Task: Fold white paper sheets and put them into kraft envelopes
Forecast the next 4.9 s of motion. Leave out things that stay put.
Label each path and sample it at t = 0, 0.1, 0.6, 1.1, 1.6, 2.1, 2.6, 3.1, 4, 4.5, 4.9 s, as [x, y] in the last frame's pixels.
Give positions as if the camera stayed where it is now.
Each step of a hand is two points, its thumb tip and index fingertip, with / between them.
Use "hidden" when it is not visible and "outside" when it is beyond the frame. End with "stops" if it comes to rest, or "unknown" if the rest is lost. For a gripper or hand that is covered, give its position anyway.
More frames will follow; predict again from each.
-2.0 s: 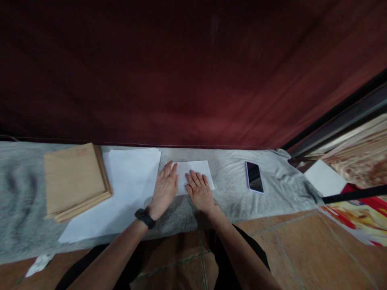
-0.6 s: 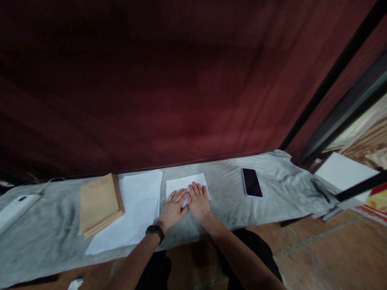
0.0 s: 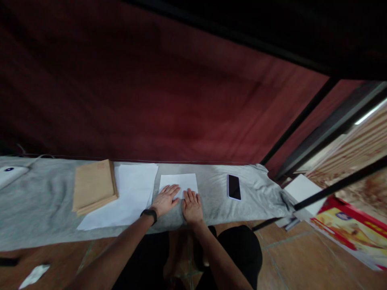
left hand: [177, 199]/[181, 190] [177, 199]/[181, 190] [176, 200]/[180, 192] [176, 200]/[180, 192] [176, 199]/[180, 192] [176, 200]/[181, 193] [176, 201]/[180, 195] [174, 200]/[177, 193] [174, 201]/[177, 192] [174, 199]/[176, 191] [179, 185]/[180, 178]
right hand: [184, 201]/[184, 192] [184, 202]/[185, 193] [185, 203]/[185, 194] [185, 203]/[185, 194] [184, 203]/[185, 193] [185, 204]/[185, 194] [185, 205]/[185, 194] [186, 197]/[185, 190] [178, 187]/[178, 179] [179, 187]/[178, 180] [182, 183]/[180, 177]

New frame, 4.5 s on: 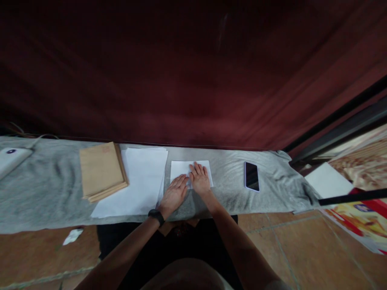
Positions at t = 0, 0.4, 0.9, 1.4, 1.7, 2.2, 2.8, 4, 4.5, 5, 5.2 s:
folded white paper sheet: [191, 174] [191, 174] [191, 174] [191, 174] [191, 174] [191, 174] [191, 174] [191, 174] [191, 173] [188, 155] [182, 172]
left hand: [187, 188]/[189, 179] [191, 172]/[192, 164] [184, 172]/[179, 162] [190, 175]/[186, 164] [193, 177]/[191, 167] [188, 177]/[187, 167] [192, 169]/[189, 161] [184, 173]/[180, 164] [196, 188]/[191, 175] unknown
right hand: [191, 174]/[190, 166] [195, 170]/[192, 163] [198, 171]/[201, 163] [204, 174]/[207, 165] [202, 172]/[204, 163] [193, 172]/[193, 164] [196, 173]/[197, 164] [203, 174]/[206, 165] [209, 175]/[208, 175] [204, 156]/[197, 153] [201, 173]/[196, 169]

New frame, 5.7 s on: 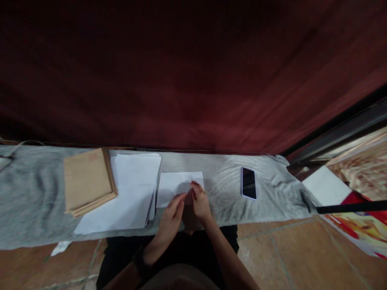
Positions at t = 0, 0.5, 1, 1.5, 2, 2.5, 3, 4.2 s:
left hand: [184, 202]/[187, 197] [182, 189]/[177, 177] [178, 191]/[171, 179] [179, 191]/[171, 179] [181, 189]/[176, 178] [182, 191]/[178, 178] [183, 193]/[178, 179] [180, 191]/[178, 179]
right hand: [192, 191]/[188, 183] [188, 187]/[190, 176] [200, 188]/[205, 177] [199, 191]/[200, 179] [184, 195]/[183, 183] [188, 195]/[189, 183] [194, 192]/[195, 180] [189, 197]/[189, 185]

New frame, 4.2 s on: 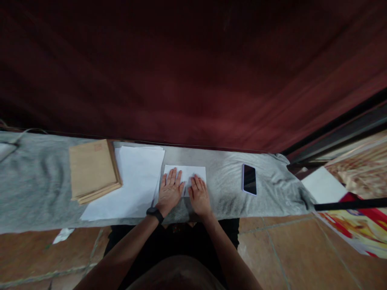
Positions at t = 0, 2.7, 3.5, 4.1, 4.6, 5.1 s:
left hand: [182, 184]/[181, 172] [190, 188]/[190, 186] [190, 185]/[188, 173] [188, 180]/[190, 170] stops
right hand: [191, 189]/[192, 178] [206, 184]/[205, 183] [210, 185]/[211, 178] [193, 180]/[195, 171] [199, 178]/[201, 169] [194, 179]/[196, 170]

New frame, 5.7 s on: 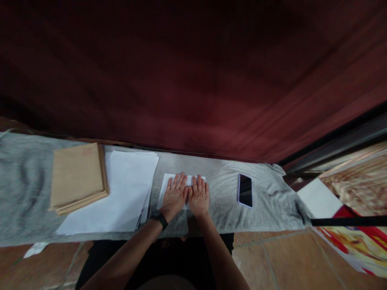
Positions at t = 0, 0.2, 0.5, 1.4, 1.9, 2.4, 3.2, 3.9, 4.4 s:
left hand: [185, 189]/[187, 178] [183, 188]/[182, 176] [181, 189]/[181, 177] [180, 194]/[181, 182] [184, 199]/[189, 187] [184, 198]/[189, 187] [183, 198]/[187, 187] [183, 198]/[186, 186] [189, 190]/[190, 179]
right hand: [190, 189]/[193, 178] [190, 188]/[194, 178] [191, 188]/[193, 178] [194, 192]/[198, 181] [195, 194]/[201, 182] [199, 200]/[203, 187] [184, 193]/[182, 182] [188, 193]/[188, 182] [189, 192]/[190, 180]

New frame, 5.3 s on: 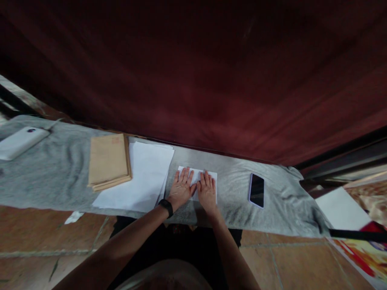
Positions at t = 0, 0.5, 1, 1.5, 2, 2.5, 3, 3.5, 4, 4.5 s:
left hand: [195, 185]/[194, 172] [195, 185]/[193, 173] [195, 185]/[193, 172] [194, 185]/[193, 172] [197, 188]/[197, 175] [196, 188]/[197, 176] [199, 188]/[203, 176] [199, 192]/[201, 180] [193, 189]/[197, 179] [193, 184]/[191, 171]
right hand: [200, 184]/[202, 174] [203, 185]/[207, 175] [215, 188]/[221, 179] [202, 189]/[204, 178] [202, 189]/[204, 178] [206, 190]/[211, 180] [206, 190]/[211, 180] [207, 190]/[211, 180] [198, 184]/[200, 174] [210, 187]/[215, 178]

